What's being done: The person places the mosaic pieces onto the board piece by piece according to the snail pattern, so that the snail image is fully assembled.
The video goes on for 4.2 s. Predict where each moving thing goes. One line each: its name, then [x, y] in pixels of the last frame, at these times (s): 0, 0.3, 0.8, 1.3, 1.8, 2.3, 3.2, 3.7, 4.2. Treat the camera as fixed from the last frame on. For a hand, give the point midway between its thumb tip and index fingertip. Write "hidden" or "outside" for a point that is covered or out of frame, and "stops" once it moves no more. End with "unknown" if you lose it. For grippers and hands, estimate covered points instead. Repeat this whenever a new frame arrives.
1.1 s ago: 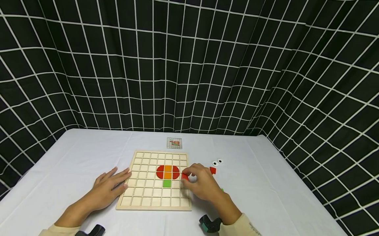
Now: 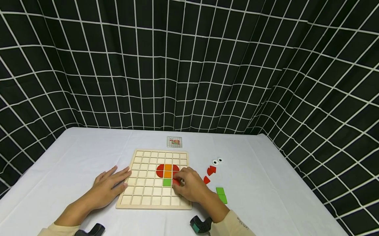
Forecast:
right hand: [177, 183] [176, 183] [176, 183] [177, 183] [179, 180] [196, 175] [220, 185] stops

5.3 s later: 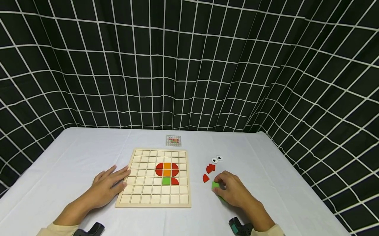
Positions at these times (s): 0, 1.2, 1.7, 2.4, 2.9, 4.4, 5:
green square mosaic piece: [216, 186] [173, 177] [159, 178] [157, 180] stops
right hand: [217, 187] [175, 177] [161, 179] [160, 181] [164, 176] [206, 178] [207, 180]

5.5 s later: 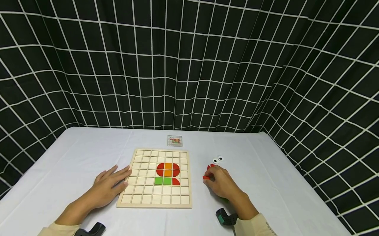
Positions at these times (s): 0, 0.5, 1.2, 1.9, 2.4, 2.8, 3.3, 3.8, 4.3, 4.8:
red quarter-circle mosaic piece: [205, 178] [205, 178] [186, 172] [164, 176] [153, 177] [149, 180] stops
right hand: [208, 180] [208, 179] [188, 173] [166, 176] [156, 178] [152, 180] [150, 180] [157, 174] [185, 160] [207, 163]

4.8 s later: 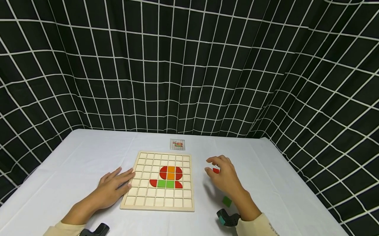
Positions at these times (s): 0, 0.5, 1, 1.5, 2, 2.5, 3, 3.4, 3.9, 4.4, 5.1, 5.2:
green square mosaic piece: [227, 201] [227, 201] [228, 200] [225, 195] [223, 189] [209, 177] [185, 169] [170, 167] [156, 170] [154, 174] stops
right hand: [210, 166] [225, 190] [228, 201] [228, 197] [226, 190] [211, 179] [187, 171] [172, 169] [158, 171] [157, 174] stops

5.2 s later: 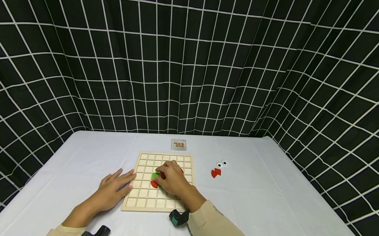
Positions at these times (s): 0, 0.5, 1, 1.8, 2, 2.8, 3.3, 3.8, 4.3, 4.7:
right hand: [157, 175] [173, 162] [205, 155] [222, 171] [221, 172] [221, 172] [220, 173] [219, 173] [220, 174] [218, 167]

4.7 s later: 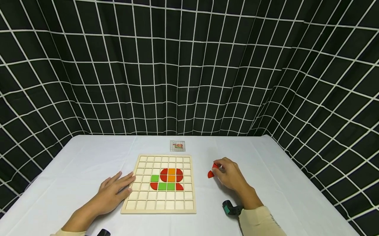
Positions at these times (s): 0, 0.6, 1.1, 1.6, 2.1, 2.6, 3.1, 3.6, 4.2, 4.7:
red quarter-circle mosaic piece: [216, 167] [186, 162] [172, 162] [160, 164] [155, 170] stops
right hand: [217, 167] [187, 162] [173, 162] [161, 165] [156, 170] [156, 170] [164, 163] [189, 156] [208, 161] [212, 170]

